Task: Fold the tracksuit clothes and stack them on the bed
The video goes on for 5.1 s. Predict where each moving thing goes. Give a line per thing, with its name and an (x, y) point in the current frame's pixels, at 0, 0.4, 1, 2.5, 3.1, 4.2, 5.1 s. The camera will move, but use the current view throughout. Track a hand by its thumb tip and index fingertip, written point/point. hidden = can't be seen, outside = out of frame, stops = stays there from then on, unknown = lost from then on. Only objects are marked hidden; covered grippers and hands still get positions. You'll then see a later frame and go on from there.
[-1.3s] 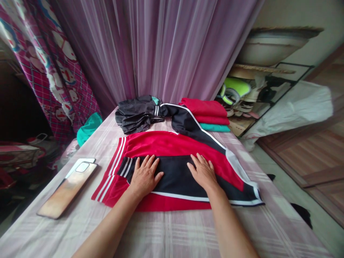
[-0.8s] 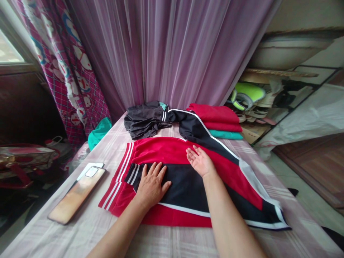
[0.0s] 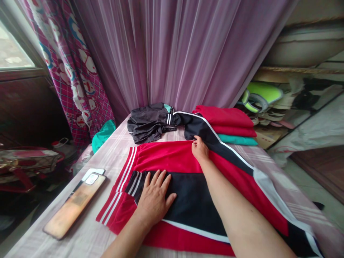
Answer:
left hand: (176, 194)/(172, 176) (176, 194)/(172, 177) (137, 147)/(139, 145) (178, 181)/(176, 170) stops
right hand: (194, 143)/(194, 137) (192, 152)/(194, 143) (197, 159)/(194, 156) (210, 136)/(214, 133) (212, 137)/(217, 127) (206, 156)/(204, 150) (225, 167)/(220, 163)

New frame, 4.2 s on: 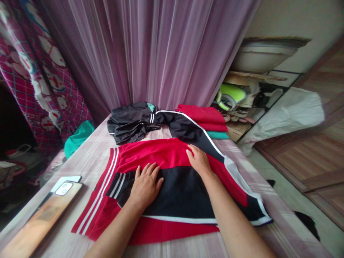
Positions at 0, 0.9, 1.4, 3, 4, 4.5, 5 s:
red and black tracksuit jacket: (175, 183) (175, 183) (175, 183) (179, 186) (179, 193) stops
right hand: (187, 151)/(185, 146) (202, 159)/(199, 157) (196, 165)/(191, 163) (242, 232)/(222, 230) (179, 148)/(178, 143) (181, 145)/(181, 139) (185, 156)/(182, 155)

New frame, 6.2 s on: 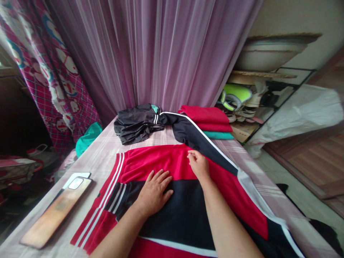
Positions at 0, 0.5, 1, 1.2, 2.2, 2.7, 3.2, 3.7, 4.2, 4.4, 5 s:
red and black tracksuit jacket: (180, 193) (177, 189) (177, 195) (175, 207) (177, 207) (172, 204) (177, 206) (184, 213) (182, 206) (179, 202) (180, 202)
left hand: (172, 191)/(173, 177) (164, 180)/(167, 171) (130, 154)/(132, 153) (122, 160)/(124, 164) (125, 166)/(126, 169) (127, 169)/(128, 164) (131, 165)/(131, 156) (160, 197)/(167, 197) (128, 176)/(129, 167) (125, 167)/(126, 165) (128, 167)/(127, 165)
right hand: (190, 153)/(187, 151) (194, 131)/(193, 131) (211, 136)/(212, 137) (233, 178)/(227, 179) (226, 162)/(226, 167) (233, 165)/(234, 158) (199, 171)/(193, 167) (182, 216)/(168, 207) (228, 179)/(225, 182) (217, 170)/(215, 170) (222, 167)/(220, 167)

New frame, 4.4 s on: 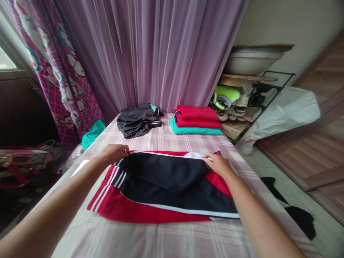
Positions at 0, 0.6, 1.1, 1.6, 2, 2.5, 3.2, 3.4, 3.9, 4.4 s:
left hand: (127, 154)/(128, 153) (130, 154)/(129, 154) (144, 162)/(143, 153) (142, 162)/(141, 152) (186, 194)/(182, 181) (182, 197)/(190, 190) (156, 169)/(154, 156) (156, 169)/(154, 157) (151, 158)/(149, 153) (151, 161)/(148, 152)
right hand: (204, 158)/(204, 159) (209, 156)/(208, 157) (165, 164)/(165, 154) (208, 156)/(205, 151) (214, 152)/(218, 151) (215, 149)/(216, 150) (181, 162)/(181, 153) (171, 159)/(172, 150) (169, 164)/(171, 156) (201, 161)/(203, 154)

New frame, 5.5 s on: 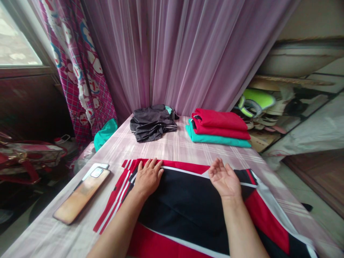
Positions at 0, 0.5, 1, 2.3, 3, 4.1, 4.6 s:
left hand: (162, 169)/(162, 161) (147, 166)/(144, 157) (148, 166)/(146, 158) (148, 165)/(146, 158) (149, 166)/(147, 159) (148, 165)/(147, 159) (145, 165)/(142, 156)
right hand: (222, 164)/(220, 160) (219, 164)/(218, 160) (218, 162)/(218, 160) (214, 161)/(215, 159) (213, 161)/(213, 159) (212, 161)/(213, 159) (201, 159)/(200, 159)

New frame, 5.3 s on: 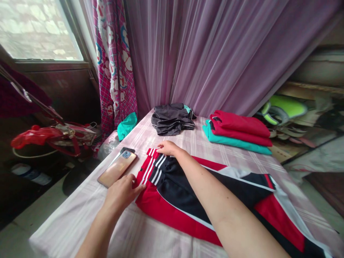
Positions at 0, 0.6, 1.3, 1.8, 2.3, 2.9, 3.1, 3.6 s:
red and black tracksuit jacket: (202, 195) (208, 197) (233, 203) (239, 207) (227, 200) (200, 184) (197, 183) (196, 185)
left hand: (144, 184)/(136, 185) (148, 182)/(140, 186) (244, 219)/(235, 211) (240, 201)/(229, 199) (197, 157)/(189, 150) (165, 182)/(160, 169) (167, 179)/(160, 164) (168, 186)/(167, 170)
right hand: (157, 152)/(156, 147) (167, 150)/(163, 149) (228, 163)/(227, 163) (222, 168)/(220, 163) (255, 172)/(268, 172) (198, 134)/(198, 125) (213, 151)/(210, 145) (219, 168)/(221, 158)

